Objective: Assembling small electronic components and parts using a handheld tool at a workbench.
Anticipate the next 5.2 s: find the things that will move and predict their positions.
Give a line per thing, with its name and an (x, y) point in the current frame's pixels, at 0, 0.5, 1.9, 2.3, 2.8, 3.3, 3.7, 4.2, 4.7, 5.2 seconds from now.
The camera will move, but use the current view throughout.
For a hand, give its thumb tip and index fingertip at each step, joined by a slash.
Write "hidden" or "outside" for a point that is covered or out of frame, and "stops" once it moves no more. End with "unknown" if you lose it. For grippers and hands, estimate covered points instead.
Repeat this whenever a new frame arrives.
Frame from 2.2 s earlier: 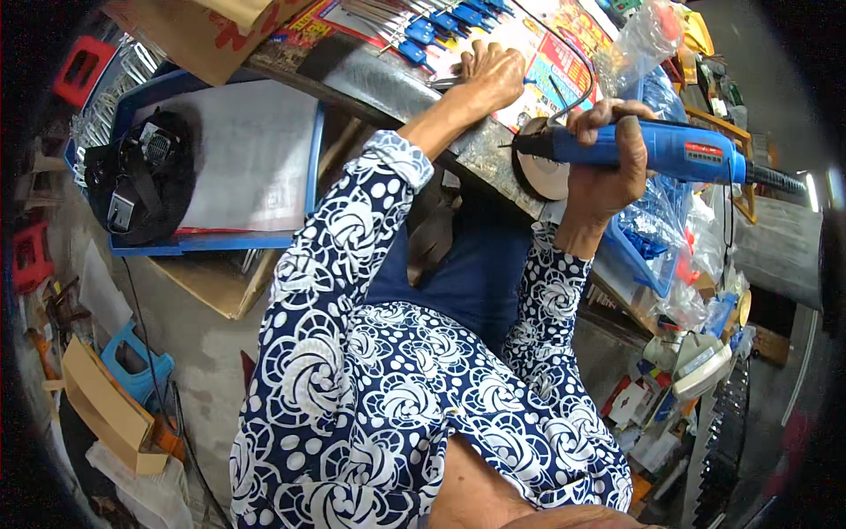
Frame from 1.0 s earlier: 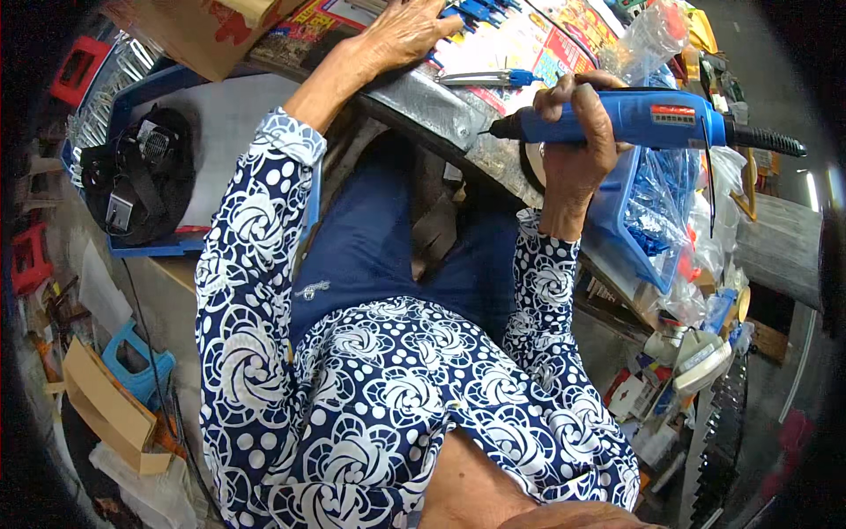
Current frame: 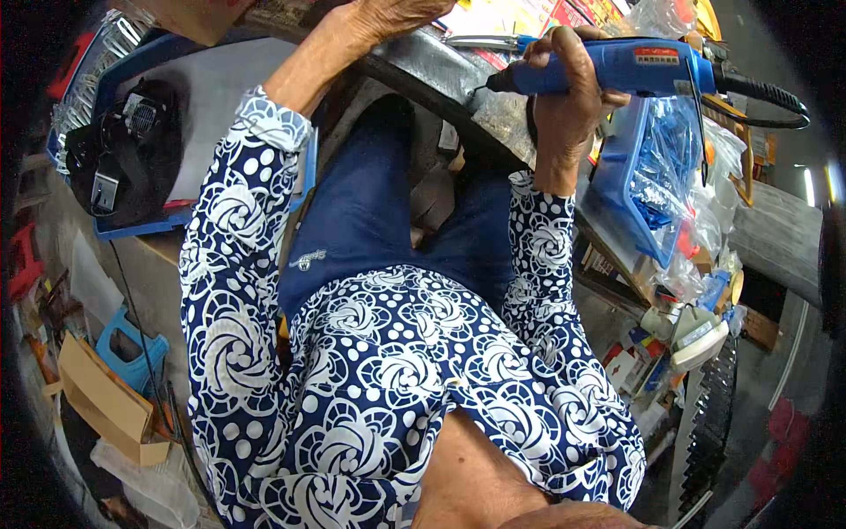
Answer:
blue electric screwdriver: (611, 67) (595, 51) (604, 46) (626, 67) (618, 56) (614, 58) (613, 58) (608, 58) (587, 56) (592, 58)
blue-topped metal compass: (430, 19) (414, 23) (398, 233) (410, 167) (436, 123) (443, 125) stops
left hand: outside outside (403, 228)/(408, 195) (422, 156)/(421, 149) (461, 107)/(448, 110) (468, 109)/(455, 109) (474, 109)/(459, 108) stops
right hand: (528, 46)/(539, 26) (544, 37)/(561, 18) (542, 31)/(561, 14) (570, 37)/(581, 23) (571, 25)/(582, 14) (571, 26)/(580, 20) (567, 24)/(578, 19) (565, 19)/(571, 17) (548, 23)/(553, 26) (550, 17)/(553, 19)

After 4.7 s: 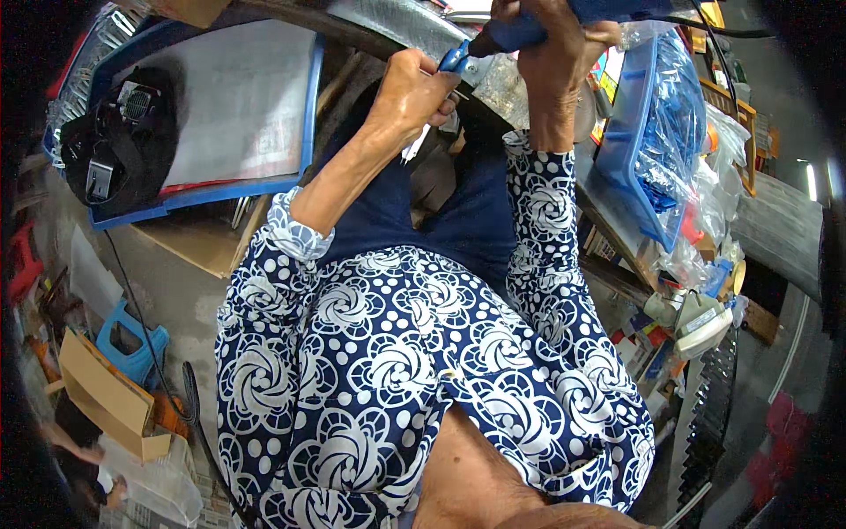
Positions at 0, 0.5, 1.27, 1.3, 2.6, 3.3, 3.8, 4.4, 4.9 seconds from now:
blue electric screwdriver: (588, 9) (594, 12) (504, 28) (505, 27) (664, 63) (640, 81) (603, 97) (631, 116) (642, 112)
blue-topped metal compasses (small bunch): (476, 9) (476, 9) (476, 9) (476, 9) (476, 9) (446, 1) (400, 39) (236, 146) (102, 301)
blue-topped metal compass: (435, 94) (442, 94) (436, 100) (438, 99) (458, 10) hidden hidden hidden hidden
left hand: (466, 78)/(452, 78) (469, 77)/(455, 77) (462, 82)/(448, 82) (461, 82)/(448, 81) (509, 4)/outside (497, 24)/(494, 17) (464, 31)/(466, 21) (340, 90)/(314, 52) (130, 295)/(119, 254)
right hand: outside outside outside outside (639, 34)/(644, 10) (612, 71)/(627, 51) (597, 71)/(585, 55) (624, 83)/(615, 59) (627, 80)/(623, 52)

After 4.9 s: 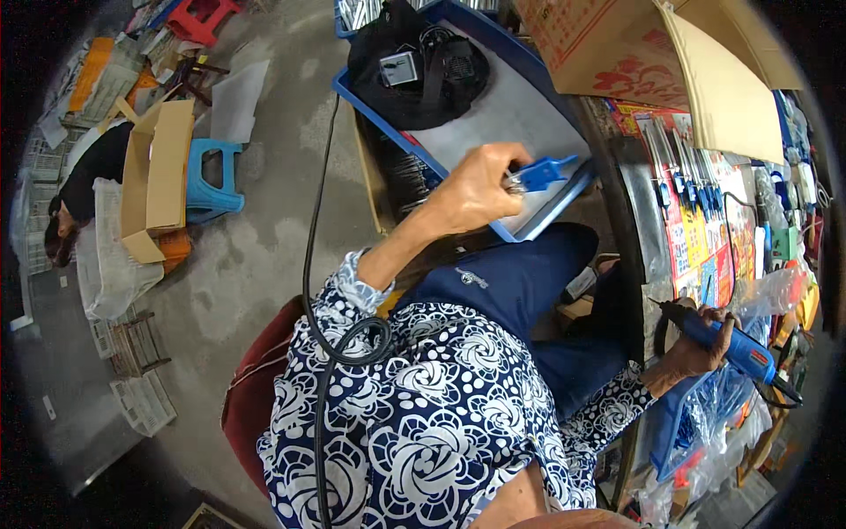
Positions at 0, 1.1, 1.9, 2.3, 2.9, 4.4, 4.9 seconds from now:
blue electric screwdriver: (724, 341) (715, 331) (719, 336) (730, 331) (738, 325) (748, 304) (743, 302)
blue-topped metal compasses (small bunch): (524, 179) (515, 109) (526, 106) (495, 111) (521, 116) stops
blue-topped metal compass: hidden hidden hidden (516, 111) (543, 135) stops
blue-topped metal compass: (658, 172) (658, 172) (658, 172) (658, 172) (658, 171) (643, 249) (646, 259)
left hand: (518, 198)/(525, 171) (527, 113)/(519, 104) (535, 119)/(538, 102) (547, 114)/(545, 94) (674, 183)/(686, 180) (669, 261)/(668, 248) (670, 271)/(670, 254)
right hand: (728, 326)/(732, 317) (714, 317)/(723, 309) (715, 320)/(721, 312) (725, 317)/(732, 311) (734, 311)/(742, 303) (745, 281)/(751, 278) (742, 274)/(748, 274)

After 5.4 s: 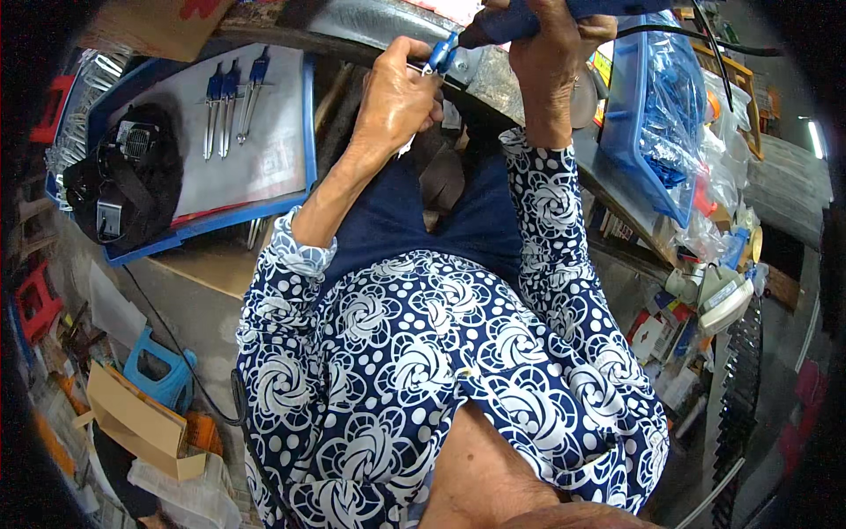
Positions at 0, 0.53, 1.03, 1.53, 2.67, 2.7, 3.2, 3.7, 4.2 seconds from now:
blue electric screwdriver: (562, 11) (490, 32) (488, 21) (480, 21) outside outside outside (648, 2) (636, 23)
blue-topped metal compass: (428, 83) (430, 88) (431, 86) (430, 86) outside outside outside outside (437, 31)
left hand: (438, 79)/(433, 64) (437, 82)/(436, 68) (442, 80)/(435, 62) (437, 83)/(436, 69) outside outside outside outside (462, 3)/outside

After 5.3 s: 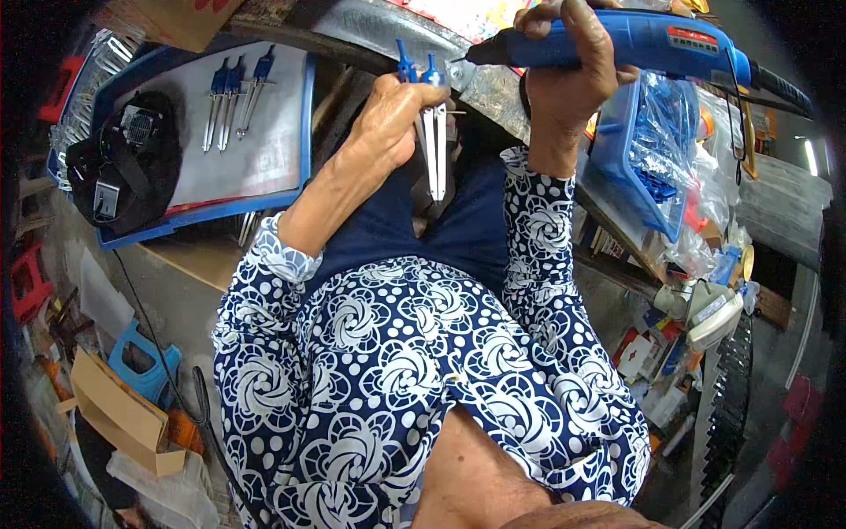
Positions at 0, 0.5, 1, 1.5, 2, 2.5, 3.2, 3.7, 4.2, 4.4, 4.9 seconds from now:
blue electric screwdriver: (624, 42) (595, 26) (564, 29) (545, 34) (491, 48) (490, 47) (481, 49) (474, 52) (525, 9) (601, 52) (596, 66)
blue-topped metal compass: (435, 124) (426, 116) (419, 121) (421, 121) (426, 118) (428, 118) (423, 121) (424, 121) (393, 139) (334, 166) (259, 113)
blue-topped metal compass: (412, 90) (407, 81) (404, 79) (405, 80) (412, 79) (413, 78) (409, 78) (410, 79) (382, 95) (319, 133) (251, 117)
left hand: (445, 90)/(444, 86) (440, 86)/(423, 58) (441, 87)/(427, 59) (441, 85)/(428, 59) (445, 85)/(432, 63) (446, 86)/(432, 63) (445, 86)/(432, 65) (443, 86)/(431, 65) (418, 102)/(403, 75) (342, 142)/(336, 104) (251, 84)/(249, 88)
right hand: (578, 5)/outside outside outside outside outside outside outside outside (467, 14)/(469, 4) (581, 31)/outside (606, 51)/(588, 11)

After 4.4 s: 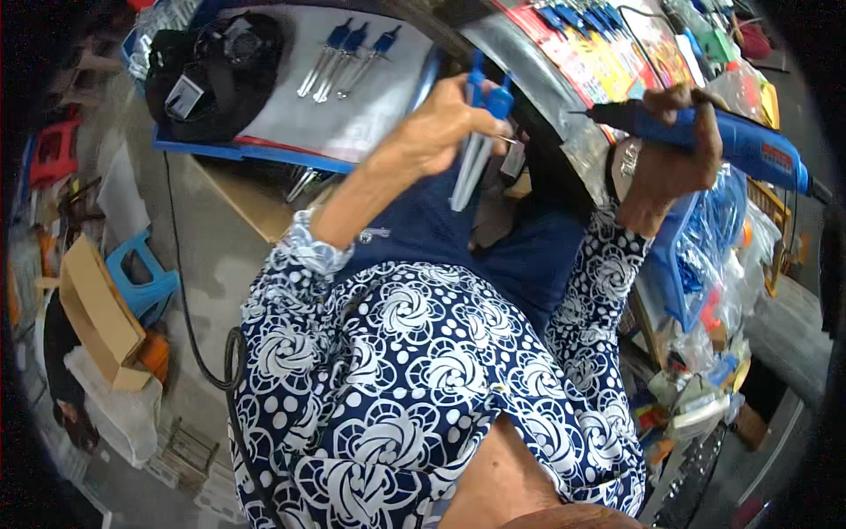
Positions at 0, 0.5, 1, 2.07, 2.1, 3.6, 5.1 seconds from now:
blue electric screwdriver: (714, 135) (711, 142) (746, 150) (748, 134) (748, 135) (713, 140) (691, 120)
blue-topped metal compass: (482, 140) (383, 75) (393, 77) hidden hidden (435, 71) (435, 71)
blue-topped metal compass: (472, 108) (375, 75) (384, 67) hidden hidden (439, 62) (439, 62)
blue-topped metal compass: hidden outside outside outside outside (515, 148) (553, 139)
left hand: (503, 123)/(496, 91) (391, 44)/(385, 47) (408, 46)/(387, 22) outside outside (544, 103)/(538, 109) (587, 123)/(573, 125)
right hand: (707, 117)/(706, 92) (719, 135)/(715, 106) (742, 138)/(739, 112) (734, 116)/(730, 95) (735, 116)/(731, 97) (702, 116)/(706, 107) (673, 82)/(676, 78)

